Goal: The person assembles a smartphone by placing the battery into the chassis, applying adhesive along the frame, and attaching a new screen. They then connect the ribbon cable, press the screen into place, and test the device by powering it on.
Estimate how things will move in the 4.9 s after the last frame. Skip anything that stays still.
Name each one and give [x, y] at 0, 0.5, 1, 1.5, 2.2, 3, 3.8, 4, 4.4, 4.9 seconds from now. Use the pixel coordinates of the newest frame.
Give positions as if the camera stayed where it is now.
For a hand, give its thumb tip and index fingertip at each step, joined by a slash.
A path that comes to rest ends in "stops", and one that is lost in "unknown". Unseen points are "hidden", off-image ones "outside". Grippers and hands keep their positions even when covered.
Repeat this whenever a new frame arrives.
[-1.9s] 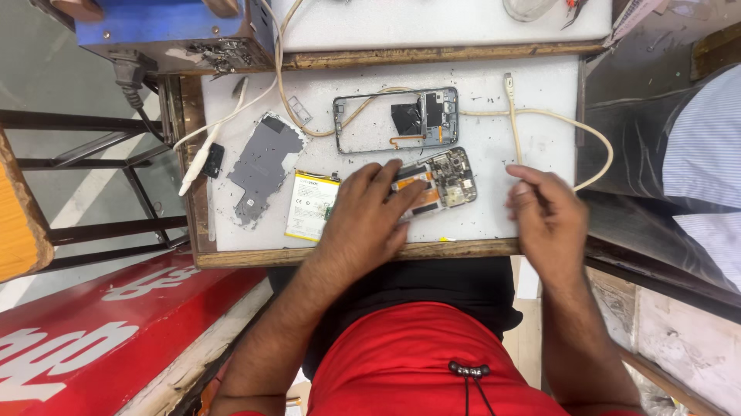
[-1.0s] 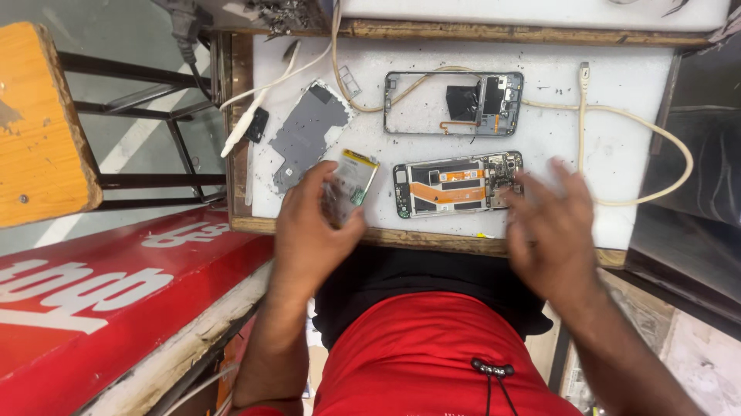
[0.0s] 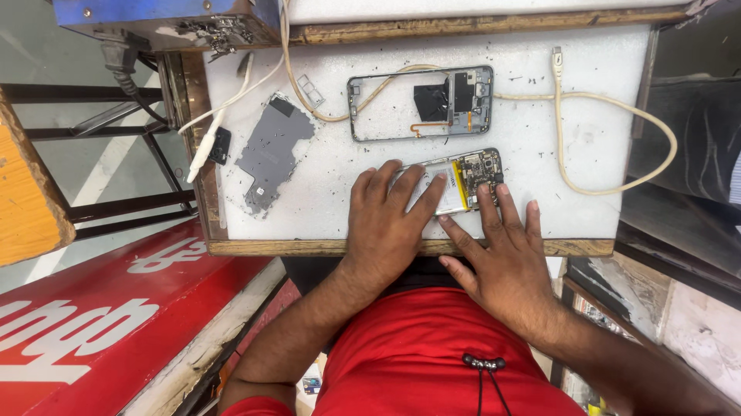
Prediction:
gray-blue phone housing frame: [420, 103] [420, 103] [420, 103] [420, 103] [420, 103] [420, 103] [420, 103] [420, 103] [420, 103] [427, 121]
left hand: [422, 209]/[440, 177] [437, 215]/[441, 178] [428, 217]/[435, 191] [429, 216]/[430, 196] [441, 229]/[448, 201] [450, 226]/[460, 203] [427, 241]/[428, 196] [363, 227]/[348, 195] [342, 171]/[327, 142] [367, 159]/[345, 107]
right hand: [444, 266]/[444, 221] [451, 271]/[447, 221] [457, 260]/[469, 210] [459, 250]/[472, 203] [464, 248]/[473, 209] [480, 237]/[488, 212] [480, 246]/[487, 217] [510, 230]/[511, 207] [558, 163]/[557, 146] [497, 139]/[521, 70]

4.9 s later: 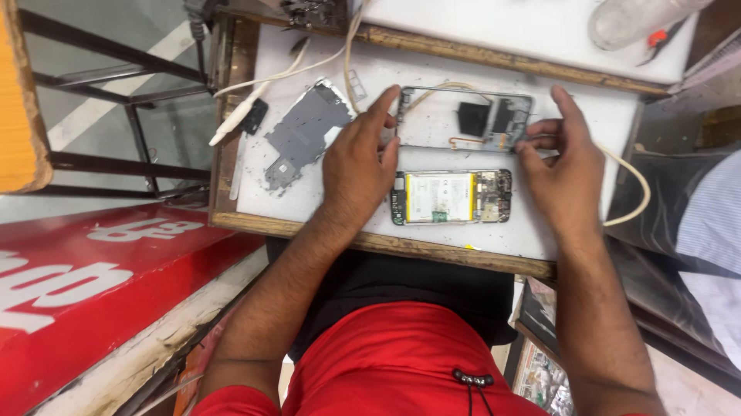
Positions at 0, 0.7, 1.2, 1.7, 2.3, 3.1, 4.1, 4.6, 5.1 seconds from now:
phone chassis with circuit board: [452, 196] [447, 188] [443, 181] [443, 181] [443, 181] [443, 181] [443, 181] [428, 175] [430, 180]
gray-blue phone housing frame: [463, 119] [467, 133] [451, 138] [456, 132] [450, 133] [446, 141] [439, 176] [427, 174] [429, 179]
left hand: [397, 145]/[392, 89] [413, 218]/[425, 175] [439, 155]/[454, 129] [453, 167]/[463, 154] [450, 178]/[458, 162] [462, 188]/[461, 170] [363, 180]/[361, 155] [371, 184]/[362, 150] [378, 180]/[367, 140]
right hand: [521, 148]/[555, 89] [517, 149]/[530, 124] [502, 153]/[510, 128] [511, 148]/[522, 125] [508, 148]/[516, 141] [504, 155]/[509, 141] [495, 206]/[478, 176] [467, 213]/[472, 154] [471, 206]/[499, 151]

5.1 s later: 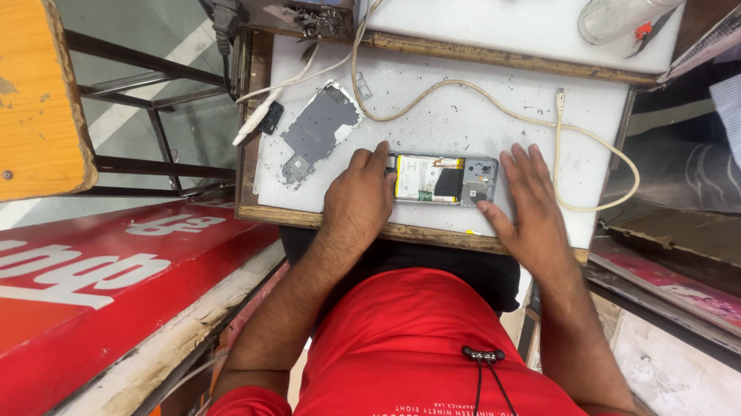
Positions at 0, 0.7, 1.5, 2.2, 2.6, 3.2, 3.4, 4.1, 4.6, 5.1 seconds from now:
white and yellow phone battery: [424, 179] [424, 179] [424, 179] [437, 180] [359, 165] [302, 106] [282, 131] stops
phone chassis with circuit board: [440, 181] [437, 179] [441, 180] [449, 184] [373, 160] [308, 115] [291, 123] stops
gray-blue phone housing frame: [440, 180] [438, 180] [442, 181] [451, 184] [374, 158] [309, 113] [292, 121] stops
dark smartphone body: hidden [510, 23] [510, 23] [510, 23] [510, 23] [510, 23] [510, 23] [508, 83] [491, 132] [505, 136]
green-backed phone screen: hidden hidden [510, 24] [510, 24] [510, 24] [510, 24] [510, 24] [512, 78] [490, 130] [503, 134]
left hand: [392, 181]/[381, 144] [393, 153]/[389, 139] [424, 206]/[417, 148] [427, 214]/[452, 167] [366, 196]/[353, 155] [350, 155]/[324, 100] [463, 95]/[478, 30] [463, 113]/[506, 68] [460, 182]/[474, 152] [485, 189]/[487, 176]
right hand: [479, 205]/[505, 154] [468, 212]/[489, 160] [477, 205]/[490, 166] [497, 205]/[517, 170] [508, 209]/[522, 176] [513, 191]/[514, 186] [581, 107]/[652, 64] [634, 79]/[642, 45] [526, 131]/[468, 124] [532, 131]/[481, 115]

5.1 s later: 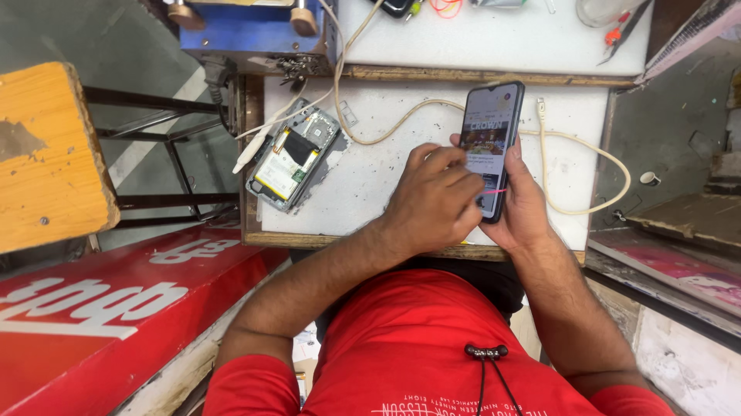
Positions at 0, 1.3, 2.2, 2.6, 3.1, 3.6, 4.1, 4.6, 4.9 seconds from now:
dark smartphone body: [491, 153] [488, 170] [438, 181] [422, 171] [420, 171] [427, 173] [426, 181] [417, 179] [417, 179]
green-backed phone screen: [487, 151] [482, 168] [430, 219] [423, 209] [415, 195] [436, 180] [513, 188] [520, 196] [524, 197]
left hand: [475, 203]/[476, 191] [490, 156]/[478, 98] [394, 171]/[402, 171] [386, 178]/[391, 160] [365, 206]/[361, 162] [394, 189]/[392, 148] [419, 213]/[441, 164] [521, 27]/outside outside
right hand: [517, 145]/[469, 132] [504, 186]/[492, 145] [473, 154]/[436, 167] [454, 173]/[422, 150] [454, 142]/[425, 165] [447, 216]/[443, 154] [488, 222]/[538, 130] [496, 230]/[534, 151] [503, 227]/[552, 147]

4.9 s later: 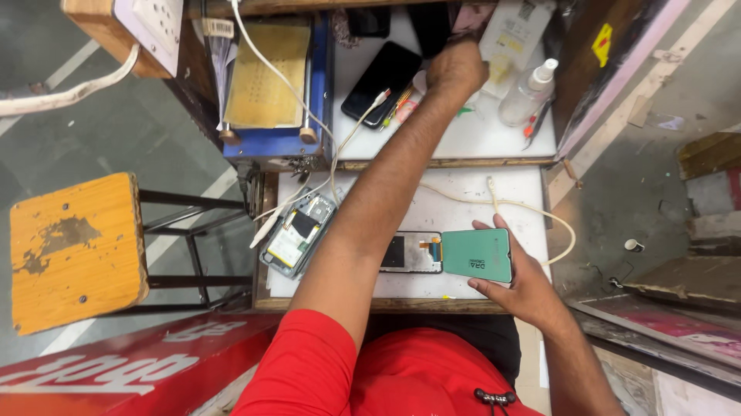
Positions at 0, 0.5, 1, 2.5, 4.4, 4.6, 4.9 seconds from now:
green-backed phone screen: [476, 254] [483, 250] [496, 243] [485, 253] stops
flat white packaging box: [512, 44] [491, 143] [522, 211] [511, 238] [477, 257] stops
glue tube with green nozzle: [442, 103] [442, 103] [442, 103] [442, 103] [442, 103] [456, 127] [400, 296]
left hand: [486, 62]/[472, 48] [425, 162]/[426, 146] [482, 244]/[489, 194] [476, 284]/[497, 232] [358, 265]/[356, 256] [342, 271]/[340, 259] [393, 308]/[401, 278]
right hand: [471, 284]/[496, 213] [486, 270]/[503, 221] [522, 251]/[542, 212] [562, 241]/[568, 222] [440, 119]/[444, 101] [467, 153]/[466, 136] [417, 310]/[414, 292]

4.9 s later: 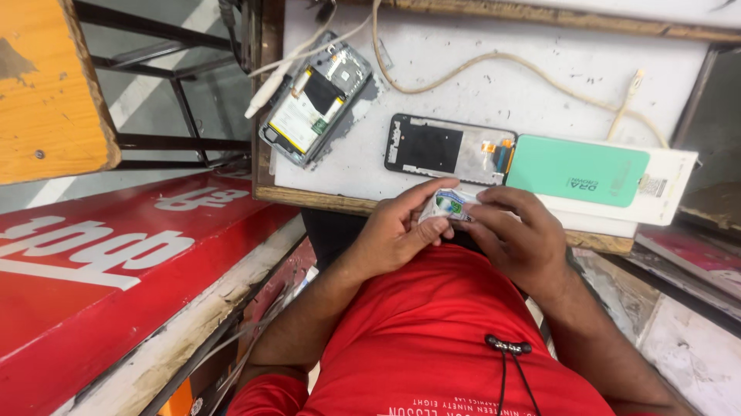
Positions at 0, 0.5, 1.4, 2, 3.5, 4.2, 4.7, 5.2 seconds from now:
dark smartphone body: [450, 149] [450, 149] [450, 149] [461, 135] [449, 138] [456, 138] [455, 135] [469, 132]
glue tube with green nozzle: [449, 206] [435, 203] [378, 181] [490, 134] [491, 134] [463, 125] [487, 133] [485, 132]
left hand: [443, 221]/[454, 184] [443, 215]/[439, 181] [387, 186]/[385, 158] [490, 141]/[500, 111] [487, 136]/[498, 111] [478, 142]/[479, 103] [485, 136]/[499, 110] [482, 133]/[496, 111]
right hand: [468, 226]/[475, 206] [485, 203]/[491, 199] [450, 223]/[454, 223] [434, 217]/[438, 181] [433, 225]/[439, 198] [455, 222]/[468, 224] [439, 215]/[442, 187] [432, 196]/[438, 161]

